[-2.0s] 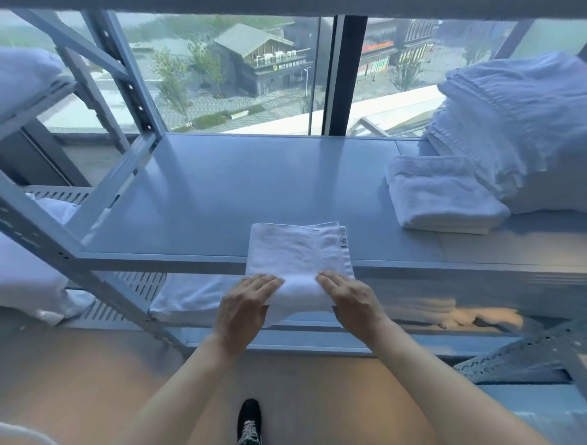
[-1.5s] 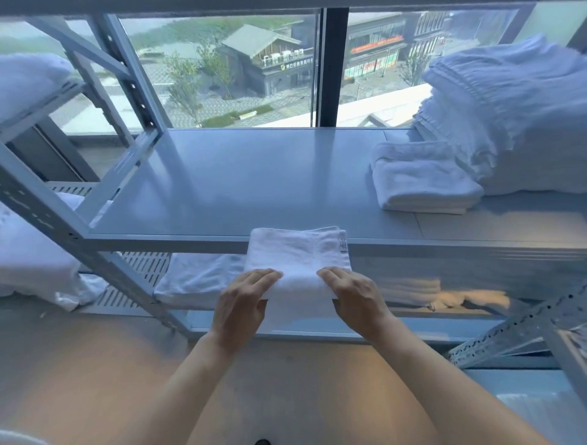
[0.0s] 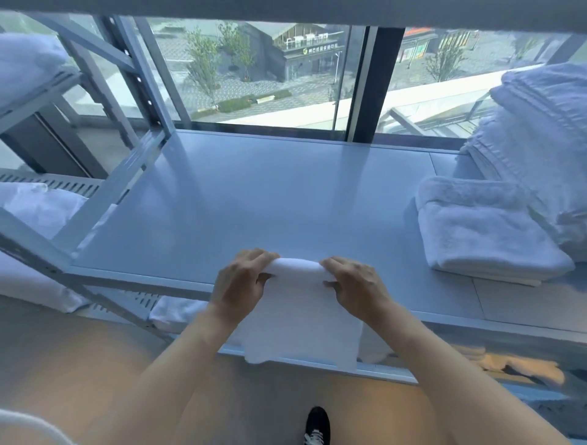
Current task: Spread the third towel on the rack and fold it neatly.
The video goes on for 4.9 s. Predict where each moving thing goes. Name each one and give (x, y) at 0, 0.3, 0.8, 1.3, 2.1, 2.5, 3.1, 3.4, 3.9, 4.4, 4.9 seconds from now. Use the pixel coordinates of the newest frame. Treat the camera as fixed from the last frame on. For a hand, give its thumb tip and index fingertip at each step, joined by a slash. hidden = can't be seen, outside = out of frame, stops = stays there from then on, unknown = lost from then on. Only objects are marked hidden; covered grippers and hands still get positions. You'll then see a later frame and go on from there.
white hand towel: (300, 307) (315, 272) (304, 270) (299, 252) (293, 252) (303, 247) (369, 232) (378, 229) (322, 232) (254, 243) (237, 245)
white hand towel: (486, 229) (486, 229) (486, 229) (486, 229) (486, 229) (486, 229) (490, 227) (481, 229) (439, 230) (392, 241) (391, 241)
left hand: (264, 275)/(275, 258) (263, 229)/(273, 209) (269, 245)/(282, 240) (255, 293)/(269, 268) (234, 278)/(256, 265) (265, 265)/(263, 273) (351, 253)/(342, 236) (359, 250)/(348, 230) (298, 257)/(295, 233) (228, 266)/(228, 242) (203, 258)/(191, 234)
right hand: (332, 279)/(322, 266) (358, 225)/(343, 209) (307, 273)/(307, 264) (331, 252)/(321, 243) (340, 307)/(322, 273) (363, 292)/(334, 257) (441, 237)/(441, 210) (449, 236)/(454, 216) (403, 239)/(409, 218) (332, 252)/(336, 231) (261, 247)/(290, 233)

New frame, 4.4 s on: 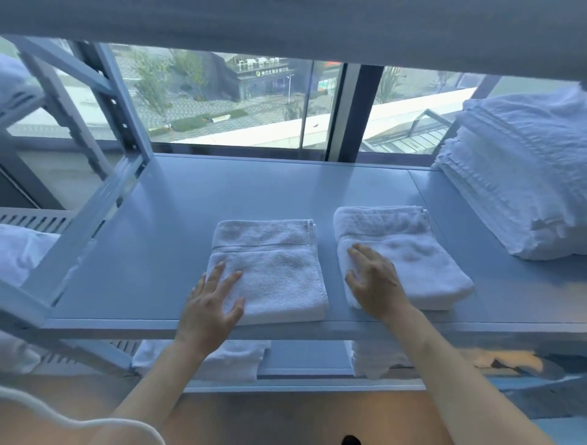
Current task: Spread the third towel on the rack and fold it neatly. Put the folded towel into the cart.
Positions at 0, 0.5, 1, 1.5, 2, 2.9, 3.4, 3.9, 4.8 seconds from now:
white hand towel: (268, 271) (248, 274) (266, 259) (393, 221) (400, 248) (311, 280) outside outside hidden
left hand: (243, 299)/(240, 273) (214, 293)/(196, 267) (228, 275)/(219, 247) (352, 239)/(348, 208) (374, 258)/(350, 236) (283, 288)/(258, 288) outside unknown
right hand: (350, 273)/(350, 252) (273, 275)/(300, 257) (292, 255)/(304, 231) (422, 223)/(431, 198) (433, 241)/(433, 238) (335, 273)/(332, 256) outside/(41, 407) outside unknown

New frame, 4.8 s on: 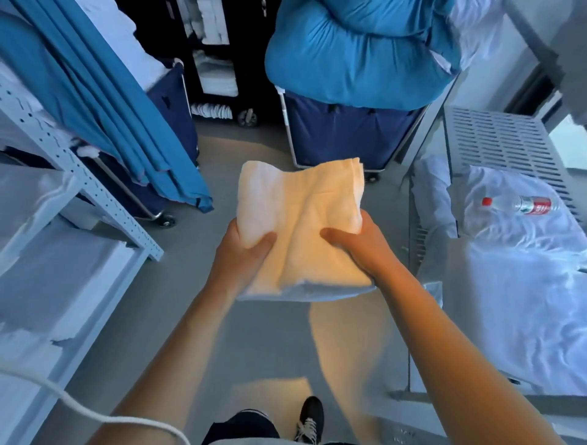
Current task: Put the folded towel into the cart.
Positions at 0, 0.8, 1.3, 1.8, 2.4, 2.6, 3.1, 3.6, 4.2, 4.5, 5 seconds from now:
white hand towel: (301, 229) (275, 143) (235, 94) (193, 79) (192, 52) (193, 44) (193, 30) (183, 13) (198, 3) (208, 3) (203, 7)
left hand: (273, 231)/(250, 219) (255, 141)/(243, 142) (216, 95)/(206, 95) (177, 81)/(165, 79) (178, 53)/(168, 55) (180, 44)/(170, 47) (181, 29)/(174, 32) (173, 13)/(167, 16) (192, 7)/(184, 4) (201, 7)/(193, 7) (197, 7)/(187, 9)
right hand: (323, 226)/(344, 203) (290, 141)/(301, 128) (244, 86)/(258, 78) (202, 71)/(215, 67) (200, 46)/(208, 42) (202, 39)/(209, 35) (198, 24)/(209, 22) (187, 5)/(199, 5) (199, 2)/outside outside (203, 5)/(211, 4)

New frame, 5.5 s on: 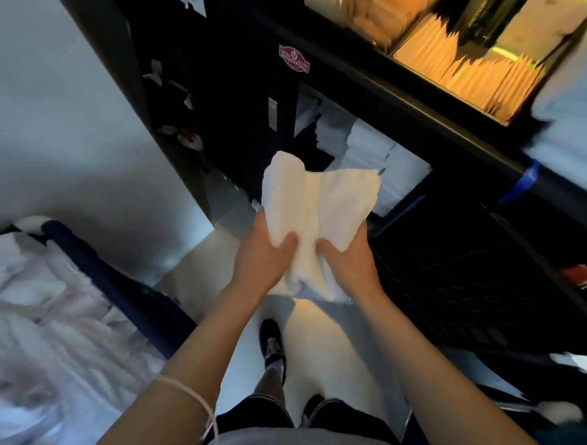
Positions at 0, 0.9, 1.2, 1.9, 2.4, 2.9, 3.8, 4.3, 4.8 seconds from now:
white hand towel: (315, 223) (310, 163) (301, 166) (190, 175) (150, 163) (192, 141) (263, 95) (253, 90) (258, 81)
black cart door: (249, 124) (253, 117) (247, 123) (154, 103) (127, 95) (136, 89) (144, 93) stops
left hand: (293, 232)/(267, 202) (291, 157)/(283, 134) (278, 167)/(267, 144) (167, 190)/(146, 175) (127, 177)/(109, 170) (173, 156)/(154, 147) (248, 81)/(235, 72) (233, 107)/(222, 93) (241, 87)/(231, 65)
right hand: (318, 235)/(344, 216) (308, 181)/(332, 169) (300, 185)/(318, 171) (203, 189)/(213, 164) (165, 174)/(174, 151) (207, 153)/(216, 135) (267, 95)/(283, 96) (255, 121)/(275, 121) (254, 105)/(281, 102)

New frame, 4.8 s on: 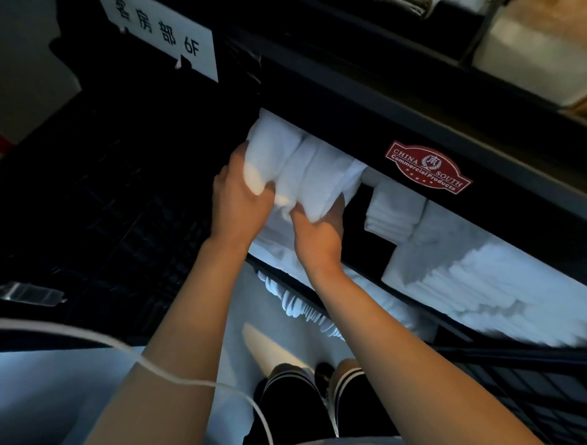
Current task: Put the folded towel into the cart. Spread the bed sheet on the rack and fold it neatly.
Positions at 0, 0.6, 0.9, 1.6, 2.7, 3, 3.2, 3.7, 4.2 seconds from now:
white hand towel: (301, 167) (288, 158) (290, 155) (290, 150) (278, 179) (278, 179) (278, 179) (278, 179) hidden
left hand: (274, 180)/(254, 145) (247, 153)/(221, 137) (246, 198)/(256, 159) (237, 175)/(246, 147) outside unknown
right hand: (296, 204)/(332, 192) (304, 199)/(342, 186) (257, 216)/(269, 163) (301, 213)/(288, 168) (34, 427)/outside outside unknown

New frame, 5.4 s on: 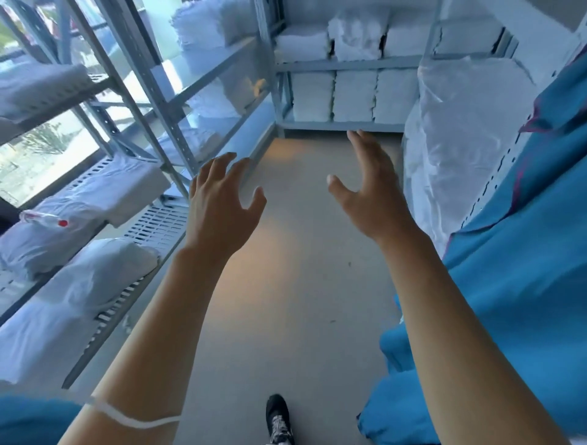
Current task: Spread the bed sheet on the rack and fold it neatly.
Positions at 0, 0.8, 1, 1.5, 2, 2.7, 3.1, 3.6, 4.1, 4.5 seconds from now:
left hand: (259, 187)/(246, 160) (210, 102)/(206, 90) (226, 96)/(223, 84) (284, 76)/(279, 65) (333, 42)/(330, 32) (361, 30)/(361, 22) (352, 15)/(352, 9) (341, 8)/(340, 2) (368, 11)/(368, 5) (396, 7)/(397, 1)
right hand: (332, 175)/(353, 132) (251, 98)/(264, 69) (263, 91)/(277, 66) (317, 75)/(328, 55) (363, 44)/(374, 25) (382, 32)/(393, 18) (371, 16)/(381, 1) (361, 9)/outside (383, 15)/(391, 6) (407, 13)/(417, 4)

